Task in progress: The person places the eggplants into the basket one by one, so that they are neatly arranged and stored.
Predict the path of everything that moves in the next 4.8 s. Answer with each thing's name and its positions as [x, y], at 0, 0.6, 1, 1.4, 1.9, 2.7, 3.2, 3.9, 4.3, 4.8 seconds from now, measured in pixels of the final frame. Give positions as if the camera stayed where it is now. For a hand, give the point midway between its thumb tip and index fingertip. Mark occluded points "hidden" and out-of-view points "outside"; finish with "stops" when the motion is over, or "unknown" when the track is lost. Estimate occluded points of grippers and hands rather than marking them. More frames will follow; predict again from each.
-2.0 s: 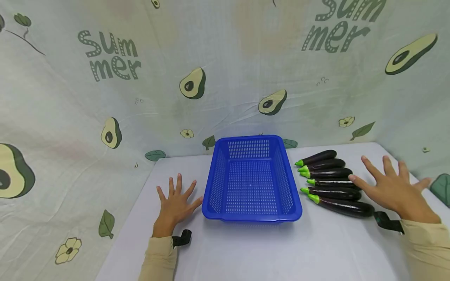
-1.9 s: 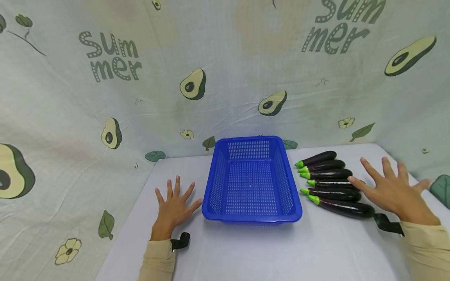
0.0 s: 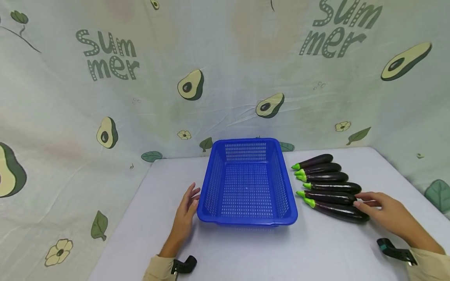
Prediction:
dark purple eggplant with green stem: [338, 211] [338, 211] [337, 212] [337, 212] [338, 213] [343, 197] [344, 192] [345, 188] [343, 183] [333, 175]
left hand: [196, 195] [203, 199] [205, 200] [205, 200] [205, 200] [206, 200] [205, 200] [204, 197] [204, 192] [204, 191]
right hand: [362, 201] [361, 208] [356, 210] [353, 214] [354, 215] [363, 205] [364, 202] [364, 198] [361, 193] [351, 184]

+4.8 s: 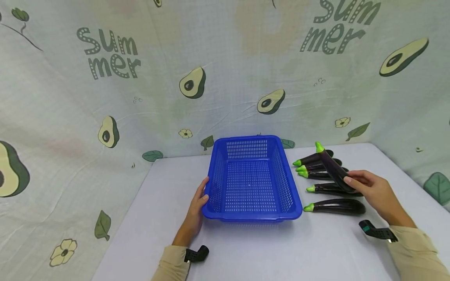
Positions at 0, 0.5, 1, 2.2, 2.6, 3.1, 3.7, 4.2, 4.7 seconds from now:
dark purple eggplant with green stem: [335, 169] [332, 167] [328, 164] [312, 151] [302, 149] [286, 143] [270, 141] [264, 140] [258, 142]
right hand: [352, 178] [347, 175] [345, 170] [326, 157] [315, 153] [299, 146] [282, 142] [277, 142] [271, 144]

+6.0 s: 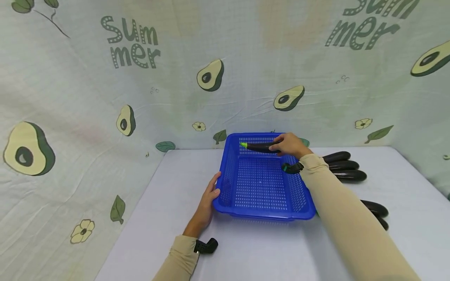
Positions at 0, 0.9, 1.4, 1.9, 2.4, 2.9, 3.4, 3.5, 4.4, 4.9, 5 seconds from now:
dark purple eggplant with green stem: [262, 148] [258, 155] stops
right hand: [274, 146] [269, 151] [270, 153] [271, 154] [272, 153] [273, 151] [279, 137] [283, 137] [326, 158] [338, 168] [341, 170]

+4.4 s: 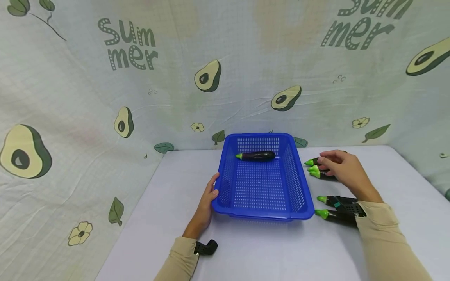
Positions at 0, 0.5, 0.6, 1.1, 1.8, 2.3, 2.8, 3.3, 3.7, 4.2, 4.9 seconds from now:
dark purple eggplant with green stem: [345, 218] [345, 218] [345, 218] [345, 218] [345, 218] [345, 218] [345, 218] [358, 222] [361, 227] [367, 226] [368, 221]
right hand: [323, 157] [336, 167] [339, 169] [357, 180] [374, 192] [382, 202] [382, 213] [380, 218] [379, 221] [379, 223] [379, 217]

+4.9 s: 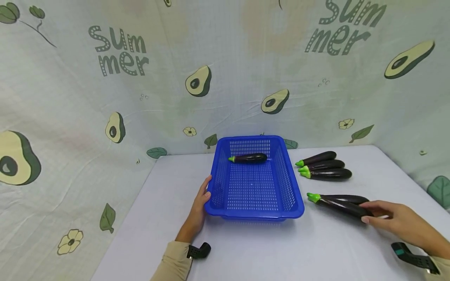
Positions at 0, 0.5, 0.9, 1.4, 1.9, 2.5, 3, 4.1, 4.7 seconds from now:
dark purple eggplant with green stem: [341, 207] [343, 192] [336, 182] [321, 164] [312, 159] [307, 154] [303, 148] [285, 143] [271, 141]
right hand: [366, 213] [366, 204] [356, 190] [339, 173] [327, 168] [320, 164] [316, 159] [298, 148] [283, 146]

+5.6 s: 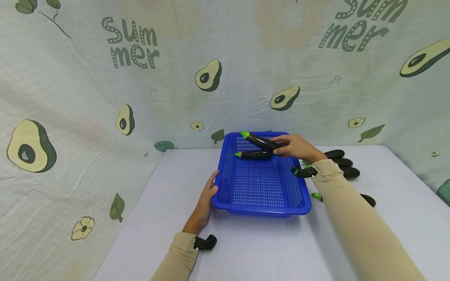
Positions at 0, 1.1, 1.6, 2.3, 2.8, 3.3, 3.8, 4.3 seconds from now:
dark purple eggplant with green stem: [262, 143] [256, 155] [256, 156] [256, 158] stops
right hand: [275, 147] [269, 154] [267, 157] [266, 159] [266, 159] [266, 158] [268, 158] [268, 150]

